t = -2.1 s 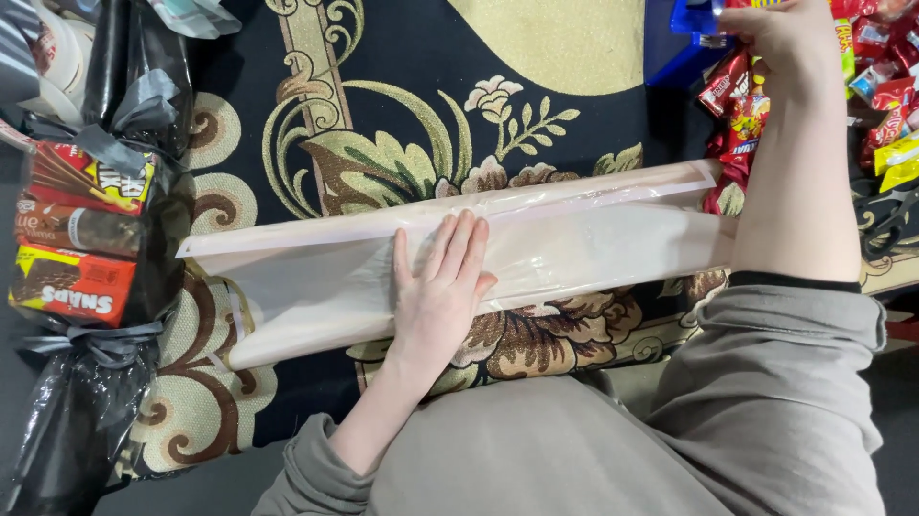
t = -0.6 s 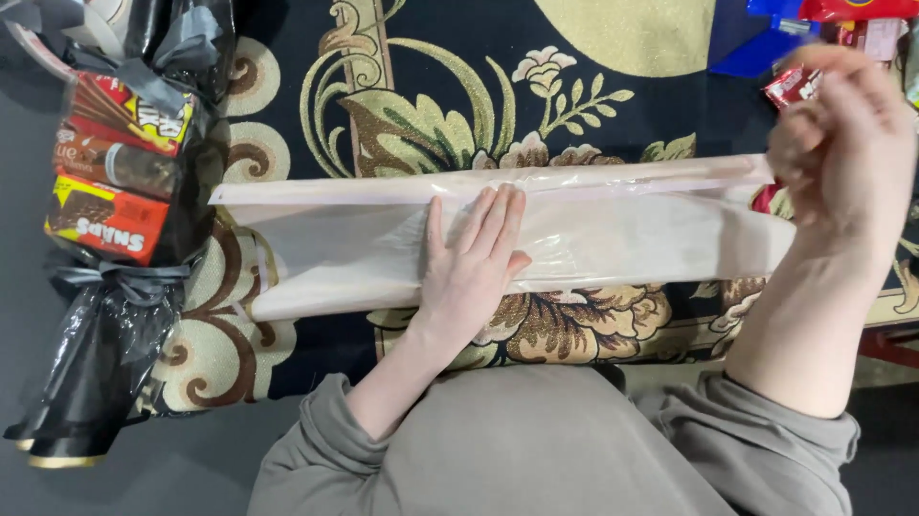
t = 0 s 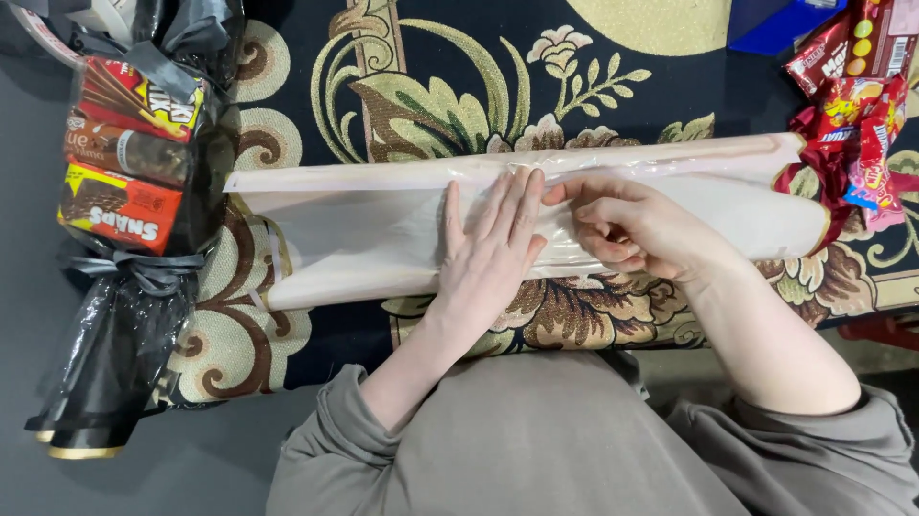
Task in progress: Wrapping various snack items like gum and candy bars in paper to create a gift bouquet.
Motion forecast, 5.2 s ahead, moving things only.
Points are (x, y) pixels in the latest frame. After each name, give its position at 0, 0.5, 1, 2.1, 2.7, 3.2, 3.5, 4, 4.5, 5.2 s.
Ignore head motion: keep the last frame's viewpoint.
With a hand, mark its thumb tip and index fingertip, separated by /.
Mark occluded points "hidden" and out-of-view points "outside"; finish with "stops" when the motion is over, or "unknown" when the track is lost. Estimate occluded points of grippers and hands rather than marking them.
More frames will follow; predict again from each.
piece of clear tape: (550, 202) (550, 204) (552, 214) (552, 190) (543, 153) (543, 138) (547, 190) (543, 191) stops
right hand: (580, 217)/(542, 203) (587, 214)/(548, 204) (591, 207)/(554, 207) (591, 165)/(555, 189) (538, 166)/(542, 158) (543, 158)/(543, 140) (559, 207)/(559, 196) (541, 200)/(553, 194) (546, 199)/(558, 197) (535, 207)/(535, 200)

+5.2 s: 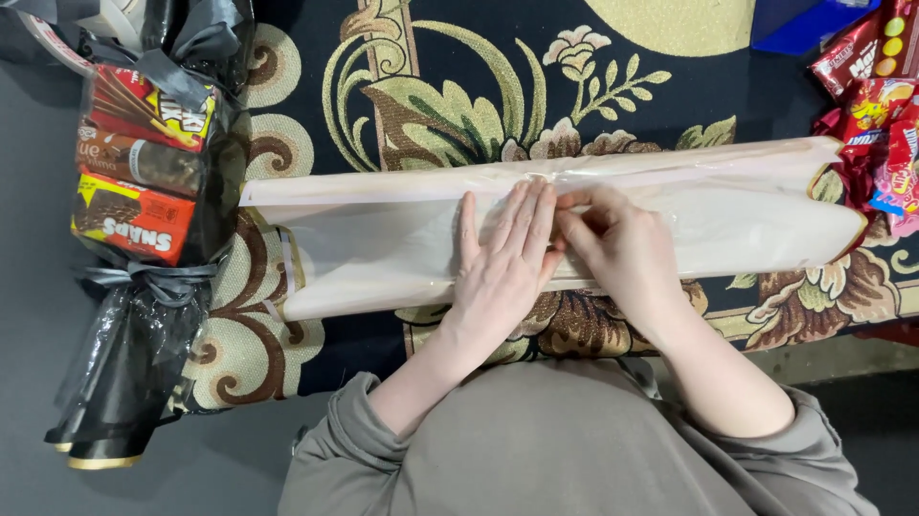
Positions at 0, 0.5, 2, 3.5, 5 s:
piece of clear tape: (559, 201) (556, 179) hidden hidden hidden
piece of clear tape: hidden hidden (815, 42) (552, 279) hidden
right hand: (554, 215)/(554, 208) (573, 190)/(553, 166) (815, 45)/(805, 46) (575, 283)/(551, 279) outside

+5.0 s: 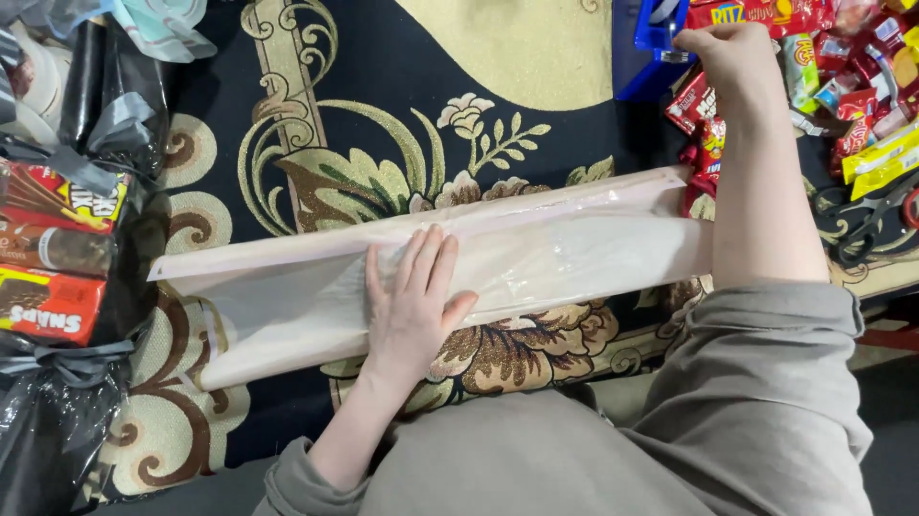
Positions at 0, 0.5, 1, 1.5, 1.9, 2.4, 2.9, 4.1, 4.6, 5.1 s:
piece of clear tape: (673, 32) (675, 77) (677, 88) (541, 225) (520, 226) (522, 224) (535, 213) (523, 227) hidden hidden
right hand: (678, 38)/(680, 50) (679, 80)/(680, 91) (677, 92)/(673, 94) (559, 228)/(541, 219) (534, 237)/(517, 222) (524, 229)/(526, 220) (532, 210)/(535, 218) (541, 254)/(518, 227) (685, 133)/(663, 115) (680, 42)/(685, 56)

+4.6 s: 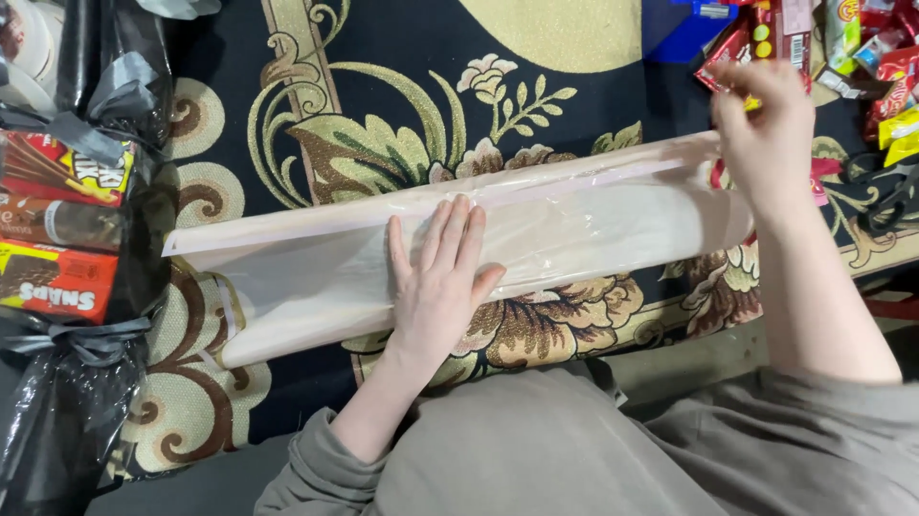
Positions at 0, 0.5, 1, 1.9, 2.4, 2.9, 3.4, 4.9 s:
piece of clear tape: hidden outside (701, 44) (643, 206) (558, 254) (568, 272) (571, 256) (555, 263)
left hand: (503, 260)/(480, 211) (502, 266)/(480, 215) (501, 266)/(479, 215) (503, 260)/(479, 208) (503, 257)/(479, 207) (502, 259)/(478, 209) (523, 279)/(478, 209) (522, 269)/(478, 206)
right hand: (728, 96)/(703, 77) outside/(724, 13) (699, 51)/(698, 63) (651, 192)/(652, 198) (564, 257)/(564, 256) (576, 283)/(590, 208) (578, 257)/(602, 182) (567, 271)/(555, 251)

